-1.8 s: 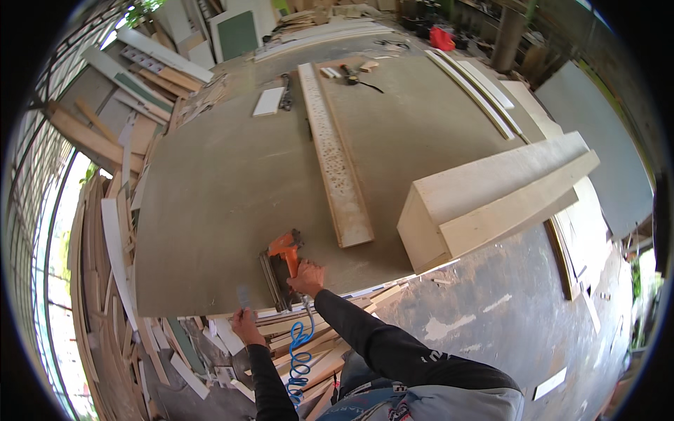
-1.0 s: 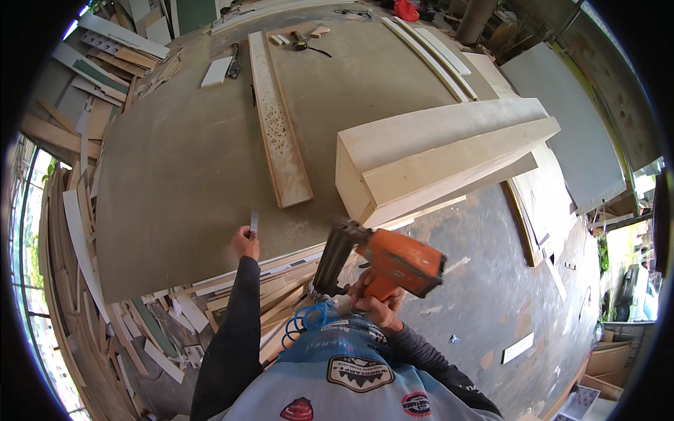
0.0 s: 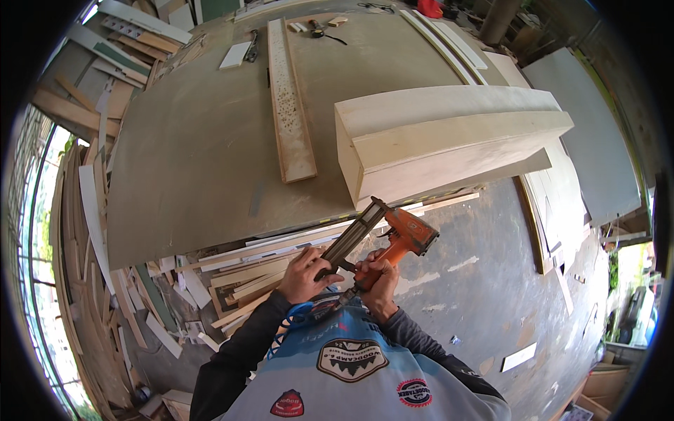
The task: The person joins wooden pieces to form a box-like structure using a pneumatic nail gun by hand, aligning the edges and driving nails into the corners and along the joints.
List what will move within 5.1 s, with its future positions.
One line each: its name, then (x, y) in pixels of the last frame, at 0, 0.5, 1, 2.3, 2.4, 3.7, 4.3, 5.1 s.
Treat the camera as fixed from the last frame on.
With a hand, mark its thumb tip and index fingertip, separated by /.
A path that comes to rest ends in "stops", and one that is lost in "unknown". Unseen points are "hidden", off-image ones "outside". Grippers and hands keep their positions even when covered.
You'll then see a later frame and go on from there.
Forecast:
orange pneumatic nail gun with blue hose: (388, 238) (362, 245) (251, 227) (300, 203) (300, 204) (290, 209) (298, 208) (268, 208)
long gray strip of nails: (256, 201) (256, 201) (256, 201) (268, 195) (268, 195) hidden hidden hidden
left hand: (338, 277)/(327, 267) (342, 214)/(342, 220) (252, 212)/(280, 210) (271, 205)/(261, 197) (270, 205)/(261, 198) (272, 213)/(269, 207) (278, 216)/(277, 202) (174, 247)/(197, 236)
right hand: (373, 263)/(378, 256) (346, 278)/(349, 265) (249, 260)/(256, 248) (296, 224)/(298, 222) (295, 224)/(296, 222) (288, 227)/(289, 226) (294, 224)/(295, 220) (279, 211)/(274, 214)

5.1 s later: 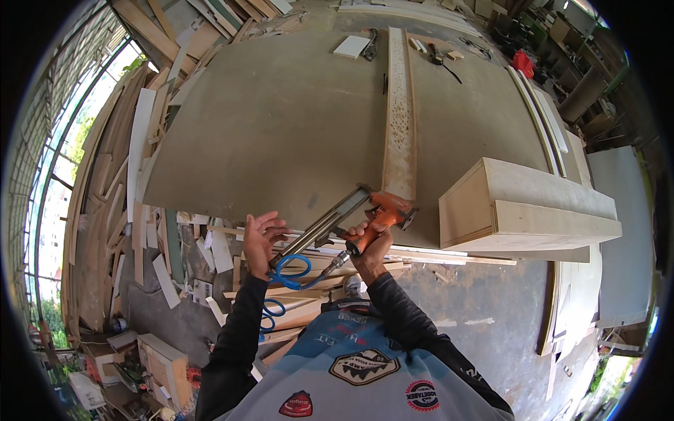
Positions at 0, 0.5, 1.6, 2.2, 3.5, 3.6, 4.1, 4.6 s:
orange pneumatic nail gun with blue hose: (365, 217) (355, 212) (409, 202) (413, 196) (549, 330) (565, 320) (584, 226) (550, 197)
left hand: (250, 217)/(276, 214) (232, 203)/(266, 194) (227, 194)/(301, 160) (258, 205)/(305, 181) (484, 226)/(486, 207) (476, 219)/(476, 202) (467, 213)/(465, 197) (478, 223)/(479, 209)
right hand: (376, 224)/(370, 225) (360, 226)/(351, 213) (414, 237)/(407, 188) (416, 240)/(404, 187) (526, 343)/(535, 322) (543, 339)/(553, 312) (585, 253)/(579, 244) (566, 222)/(557, 215)

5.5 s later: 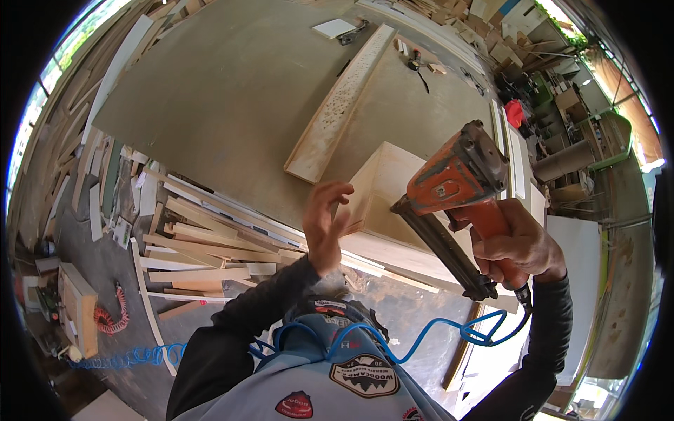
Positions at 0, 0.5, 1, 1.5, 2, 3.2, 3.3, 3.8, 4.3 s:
orange pneumatic nail gun with blue hose: (455, 200) (455, 196) (469, 186) (453, 189) (448, 183) (450, 186) (450, 186) (448, 197) (447, 206)
left hand: (353, 206)/(348, 184) (394, 252)/(374, 209) (390, 247)/(376, 214) (390, 246)/(375, 214) (375, 242)/(363, 207) (363, 244)/(364, 228) (363, 244)/(364, 229) (368, 242)/(364, 209) (367, 247)/(365, 222)
right hand: (482, 250)/(466, 227) (479, 252)/(460, 230) (493, 242)/(467, 211) (479, 243)/(453, 216) (478, 237)/(456, 217) (480, 235)/(457, 220) (481, 236)/(458, 221) (476, 248)/(481, 247) (476, 255)/(490, 254)

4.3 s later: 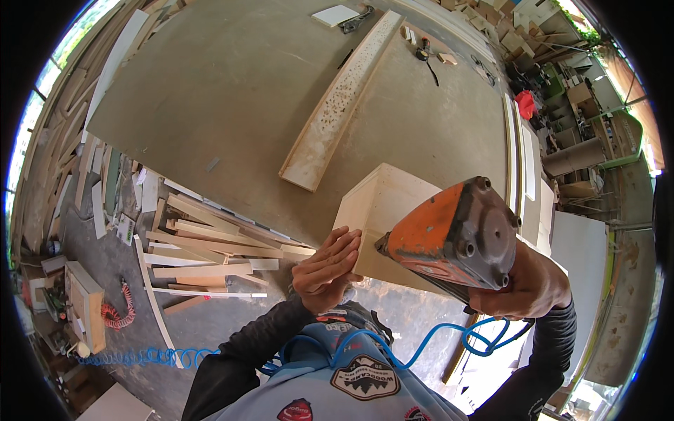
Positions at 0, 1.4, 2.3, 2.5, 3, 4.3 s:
orange pneumatic nail gun with blue hose: (451, 242) (444, 229) (444, 240) (441, 247) (450, 256) (444, 282)
left hand: (362, 273)/(360, 250) (371, 266)/(336, 223) (374, 266)/(334, 219) (375, 266)/(334, 219) (372, 269)/(353, 226) (330, 257)/(366, 233)
right hand: (475, 301)/(490, 299) (468, 300)/(457, 282) (461, 313)/(461, 298) (460, 319)/(459, 303) (466, 326)/(461, 302) (441, 353)/(430, 321)

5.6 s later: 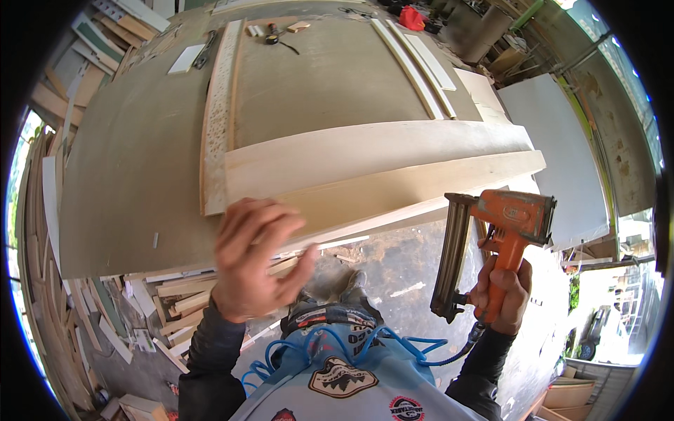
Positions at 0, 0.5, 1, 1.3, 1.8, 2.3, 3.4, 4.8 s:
orange pneumatic nail gun with blue hose: (495, 237) (502, 232) (522, 217) (538, 205) (527, 196) (526, 191) (521, 190) (488, 183)
left hand: (308, 250)/(303, 218) (424, 200)/(434, 165) (415, 211)/(433, 172) (436, 210)/(441, 171) (445, 204)/(444, 165) (443, 206)/(446, 167) (446, 205)/(447, 167) (382, 219)/(369, 175)
right hand: (498, 275)/(486, 244) (506, 261)/(497, 249) (531, 251)/(518, 234) (551, 237)/(531, 221) (544, 235)/(524, 216) (541, 229)/(523, 201) (536, 228)/(516, 212) (512, 231)/(493, 225)

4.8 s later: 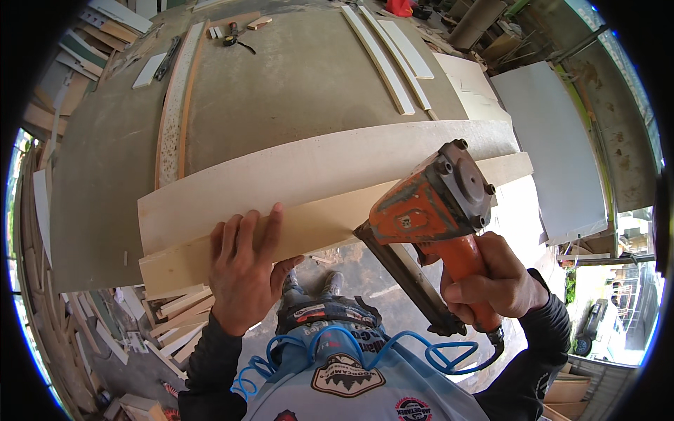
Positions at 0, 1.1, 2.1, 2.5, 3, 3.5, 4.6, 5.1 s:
orange pneumatic nail gun with blue hose: (430, 219) (426, 221) (348, 234) (339, 232) (336, 227) (338, 225) (272, 243) (259, 247)
left hand: (298, 257)/(278, 209) (299, 257)/(280, 209) (214, 281)/(164, 239) (214, 283)/(137, 243) (213, 282)/(137, 242) (215, 281)/(139, 243) (197, 288)/(142, 244) (197, 290)/(149, 245)
right hand: (453, 291)/(433, 274) (448, 294)/(433, 280) (386, 319)/(359, 283) (375, 314)/(347, 277) (373, 311)/(348, 276) (378, 310)/(349, 274) (310, 332)/(315, 309) (294, 335)/(308, 315)

